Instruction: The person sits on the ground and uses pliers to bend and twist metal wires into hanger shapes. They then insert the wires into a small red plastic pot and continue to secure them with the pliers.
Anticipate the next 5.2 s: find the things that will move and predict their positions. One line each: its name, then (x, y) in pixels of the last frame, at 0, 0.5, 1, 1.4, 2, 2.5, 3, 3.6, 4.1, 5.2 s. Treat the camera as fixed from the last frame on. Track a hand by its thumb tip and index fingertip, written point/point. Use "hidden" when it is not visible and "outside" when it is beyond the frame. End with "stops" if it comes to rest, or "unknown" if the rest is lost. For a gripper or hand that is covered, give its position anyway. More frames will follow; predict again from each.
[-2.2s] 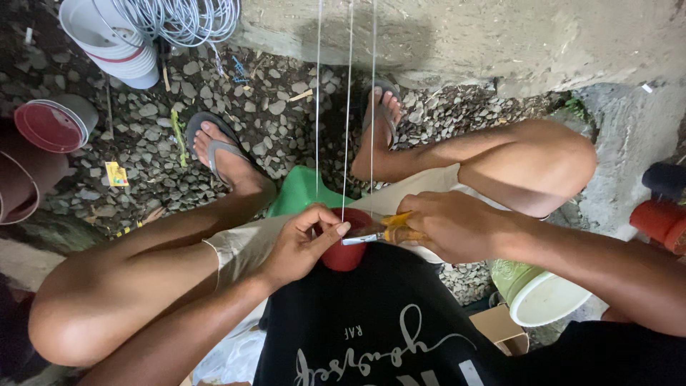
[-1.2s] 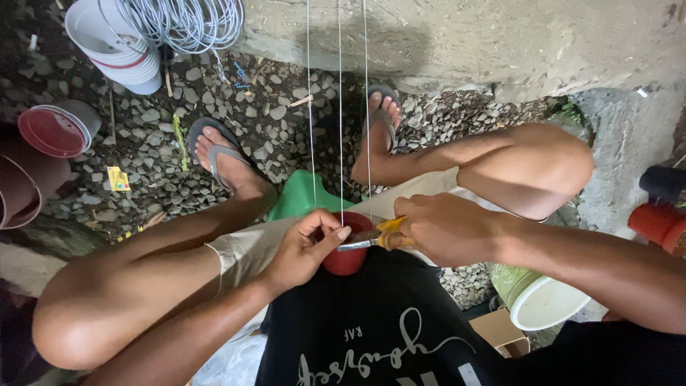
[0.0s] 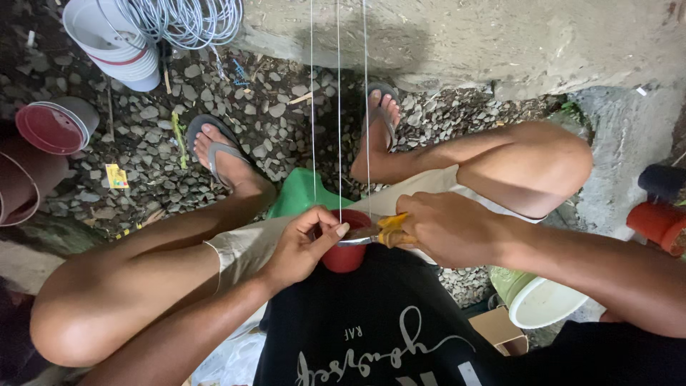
small red plastic pot: (345, 246) (345, 245) (345, 246) (345, 246) (347, 245) (345, 244) (344, 235) (326, 216) (329, 217) (307, 183)
yellow-handled pliers: (382, 233) (383, 230) (383, 231) (383, 232) (382, 234) (380, 231) (396, 171) (372, 151) (389, 157) (501, 113)
three-strand wire hanger: (340, 107) (341, 109) (340, 107) (340, 106) (343, 106) (344, 104) (342, 73) outside outside outside
left hand: (343, 231)/(338, 235) (345, 231)/(339, 232) (345, 229)/(340, 233) (344, 229)/(339, 232) (345, 229)/(341, 232) (340, 225)/(336, 228) (339, 231)/(329, 214) (342, 232)/(304, 182) (339, 241)/(317, 179) (332, 250)/(313, 129)
right hand: (404, 247)/(401, 241) (440, 235)/(425, 229) (433, 238)/(424, 233) (430, 239)/(419, 233) (426, 247)/(420, 236) (405, 244)/(389, 239) (394, 199)/(395, 193) (353, 179)/(357, 170) (365, 191)/(368, 184) (398, 204)/(428, 178)

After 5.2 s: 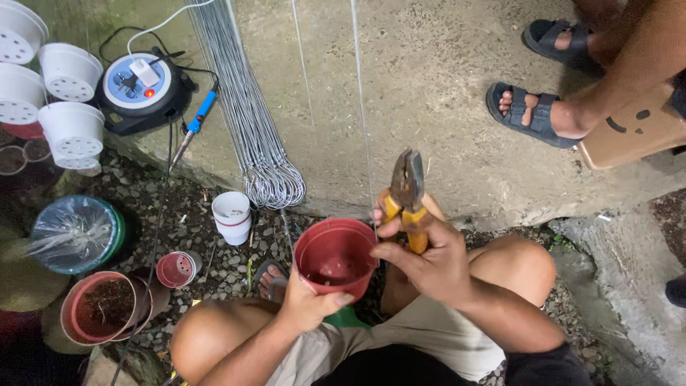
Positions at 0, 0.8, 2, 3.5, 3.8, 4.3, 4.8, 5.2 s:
small red plastic pot: (336, 259) (327, 255) (330, 260) (325, 250) (329, 235) (330, 221) (307, 247) (318, 272)
yellow-handled pliers: (407, 204) (364, 204) (354, 202) (382, 184) (366, 170) (400, 191) (405, 225) (385, 194)
three-strand wire hanger: (359, 96) (290, 94) (305, 100) (301, 88) (321, 75) (332, 69) (195, 108) (359, 86)
left hand: (350, 298)/(339, 234) (346, 300)/(318, 224) (347, 305)/(322, 230) (337, 292)/(314, 219) (333, 278)/(315, 202) (315, 246)/(279, 193) (331, 285)/(286, 206) (329, 320)/(309, 221)
right hand: (376, 251)/(385, 234) (403, 208)/(388, 191) (394, 206)/(389, 190) (377, 209)/(374, 201) (357, 195)/(333, 194) (374, 204)/(363, 190) (370, 236)/(366, 221) (417, 206)/(407, 183)

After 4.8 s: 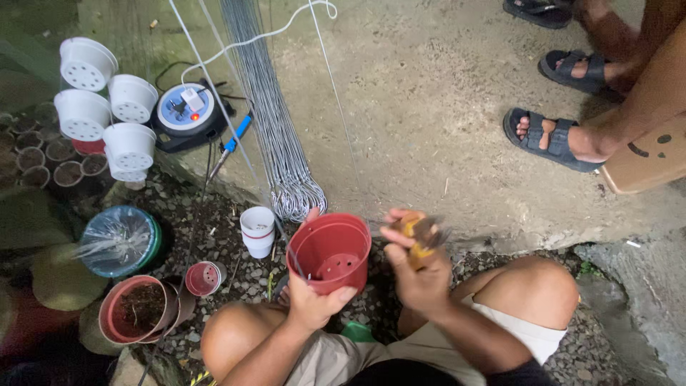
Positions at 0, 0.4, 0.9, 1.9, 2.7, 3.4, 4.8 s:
small red plastic pot: (330, 254) (340, 278) (355, 282) (354, 287) (348, 284) (354, 288) (352, 289)
yellow-handled pliers: (422, 237) (404, 207) (379, 228) (377, 240) (382, 232) (371, 234) (368, 237)
three-strand wire hanger: (241, 129) (382, 111) (340, 132) (338, 139) (319, 137) (343, 137) (332, 133)
left hand: (352, 290)/(313, 217) (349, 322)/(333, 231) (364, 327)/(344, 236) (365, 333)/(345, 240) (356, 331)/(343, 241) (364, 336)/(349, 249) (362, 340)/(350, 256)
right hand: (389, 247)/(386, 232) (434, 219)/(424, 197) (422, 228)/(412, 204) (419, 244)/(425, 230) (421, 243)/(423, 206) (411, 237)/(401, 205) (407, 238)/(423, 225)

